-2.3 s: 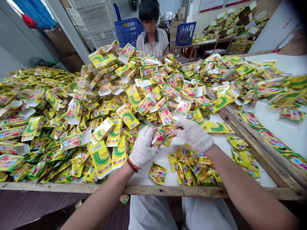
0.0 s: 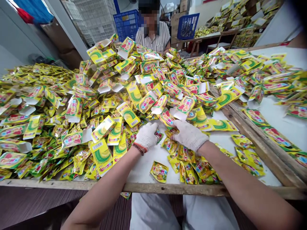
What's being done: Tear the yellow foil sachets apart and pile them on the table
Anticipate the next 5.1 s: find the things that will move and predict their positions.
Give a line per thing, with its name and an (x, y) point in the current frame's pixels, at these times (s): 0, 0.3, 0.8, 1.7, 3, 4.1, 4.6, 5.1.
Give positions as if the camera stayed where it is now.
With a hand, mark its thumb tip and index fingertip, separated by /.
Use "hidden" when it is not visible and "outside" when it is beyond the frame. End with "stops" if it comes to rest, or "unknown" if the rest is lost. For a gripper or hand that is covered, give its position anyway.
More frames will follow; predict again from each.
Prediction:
yellow strawberry-print carton: (167, 119) (168, 118) (169, 126) (170, 138) stops
yellow strawberry-print carton: (147, 102) (147, 102) (147, 102) (160, 119) (166, 131) (177, 114) hidden hidden
yellow strawberry-print carton: (185, 107) (185, 107) (185, 107) (185, 107) (185, 107) (185, 107) (185, 107) (177, 115)
yellow foil sachet: (158, 135) (155, 130) (165, 127) (187, 116) hidden hidden hidden hidden
left hand: (158, 135)/(157, 132) (157, 130)/(155, 128) (166, 128)/(160, 126) (157, 129)/(153, 117) (158, 140)/(160, 128) (159, 126)/(158, 131) (160, 140)/(160, 136) (142, 144)/(145, 141)
right hand: (172, 136)/(173, 129) (177, 132)/(175, 126) (170, 128)/(172, 122) (179, 114)/(179, 116) (172, 132)/(177, 137) (187, 114)/(187, 120) (175, 126)/(173, 128) (180, 116)/(181, 117)

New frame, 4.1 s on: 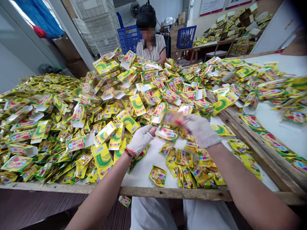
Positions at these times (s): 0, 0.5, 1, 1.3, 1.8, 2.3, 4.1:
yellow strawberry-print carton: (184, 111) (184, 111) (175, 120) (170, 133) (168, 138) (168, 138) hidden
yellow foil sachet: hidden hidden (141, 153) (141, 154) (143, 153) (167, 125) (191, 114)
left hand: (158, 131)/(158, 135) (159, 144)/(159, 140) (142, 148)/(145, 145) (144, 153)/(145, 147) (144, 155)/(144, 148) (172, 127)/(163, 129) (162, 138)/(163, 133)
right hand: (184, 120)/(185, 125) (173, 131)/(172, 132) (178, 121)/(180, 122) (173, 128)/(173, 130) (169, 131)/(168, 134) (171, 124)/(170, 126) (184, 114)/(182, 115)

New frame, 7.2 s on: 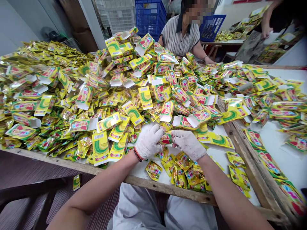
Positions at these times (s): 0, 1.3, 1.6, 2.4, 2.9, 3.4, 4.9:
yellow melon-print carton: (133, 113) (133, 113) (133, 113) (133, 113) (133, 113) (140, 115) (166, 141)
yellow foil sachet: hidden (151, 137) (158, 129) (162, 138) (165, 137) (173, 131) (176, 136)
right hand: (173, 136)/(172, 139) (163, 151)/(163, 144) (167, 153)/(167, 146) (167, 144)/(171, 141) (168, 136)/(167, 135) (176, 129)/(175, 128) (175, 136)/(174, 135)

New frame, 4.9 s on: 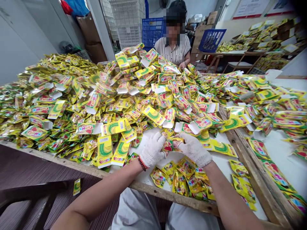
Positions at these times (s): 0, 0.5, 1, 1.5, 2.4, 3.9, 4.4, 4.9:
yellow melon-print carton: (167, 146) (165, 140) (167, 146) (207, 128) hidden hidden hidden hidden
yellow melon-print carton: (154, 115) (154, 115) (154, 115) (154, 115) (154, 115) (154, 115) (154, 115) (159, 130)
yellow foil sachet: hidden hidden hidden hidden (163, 133) (169, 143) (168, 138) (179, 133)
left hand: (166, 152)/(166, 137) (166, 149)/(166, 135) (168, 144)/(164, 146) (165, 152)/(160, 140) (157, 137)/(157, 137) (162, 136)/(159, 132) (167, 137)/(165, 135) (162, 148)/(162, 134)
right hand: (176, 141)/(175, 141) (173, 142)/(170, 142) (170, 142)/(175, 147) (214, 124)/(213, 126) (169, 141)/(165, 138) (170, 141)/(170, 135) (168, 137)/(168, 134) (179, 130)/(180, 132)

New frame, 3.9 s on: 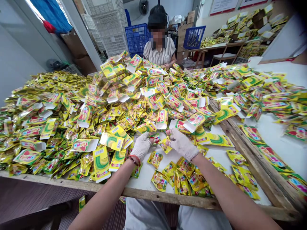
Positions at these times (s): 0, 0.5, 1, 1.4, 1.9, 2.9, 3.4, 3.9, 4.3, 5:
yellow melon-print carton: (146, 127) (146, 127) (150, 135) (154, 142) (158, 142) (165, 134) hidden hidden hidden hidden
yellow foil sachet: (166, 144) (164, 140) (174, 133) (168, 136) (169, 139) hidden hidden hidden hidden hidden
yellow foil sachet: hidden hidden hidden hidden hidden hidden (158, 141) (157, 141) (158, 141) (166, 136)
left hand: (157, 139)/(155, 136) (162, 139)/(160, 137) (160, 151)/(158, 137) (156, 149)/(153, 139) (157, 150)/(157, 139) (159, 139)/(157, 142) (158, 145)/(157, 143) (158, 145)/(156, 142) (157, 140)/(150, 138) (163, 133)/(159, 132)
right hand: (166, 142)/(166, 136) (164, 139)/(163, 136) (173, 131)/(175, 132) (169, 135)/(170, 135) (168, 140)/(169, 140) (179, 130)/(180, 136) (167, 143)/(165, 139) (172, 141)/(175, 133) (171, 134)/(175, 137) (170, 133)/(171, 130)

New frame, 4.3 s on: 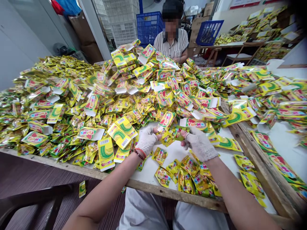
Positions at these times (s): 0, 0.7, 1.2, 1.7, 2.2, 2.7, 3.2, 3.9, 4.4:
yellow strawberry-print carton: (166, 121) (166, 121) (166, 121) (176, 121) (173, 138) (175, 140) (173, 136) (173, 137) hidden
yellow foil sachet: (166, 137) (174, 133) (180, 131) (191, 127) (183, 135) hidden hidden hidden hidden
left hand: (164, 136)/(157, 133) (172, 129)/(167, 128) (181, 131)/(175, 129) (169, 127)/(176, 127) (169, 144)/(167, 133) (173, 145)/(170, 137) (166, 144)/(167, 132) (171, 133)/(169, 131) (165, 137)/(169, 138)
right hand: (179, 132)/(183, 134) (179, 130)/(179, 127) (182, 128)/(182, 123) (192, 122)/(193, 123) (183, 130)/(184, 131) (176, 134)/(176, 133) (178, 136)/(177, 132) (177, 136)/(182, 141) (183, 132)/(179, 132)

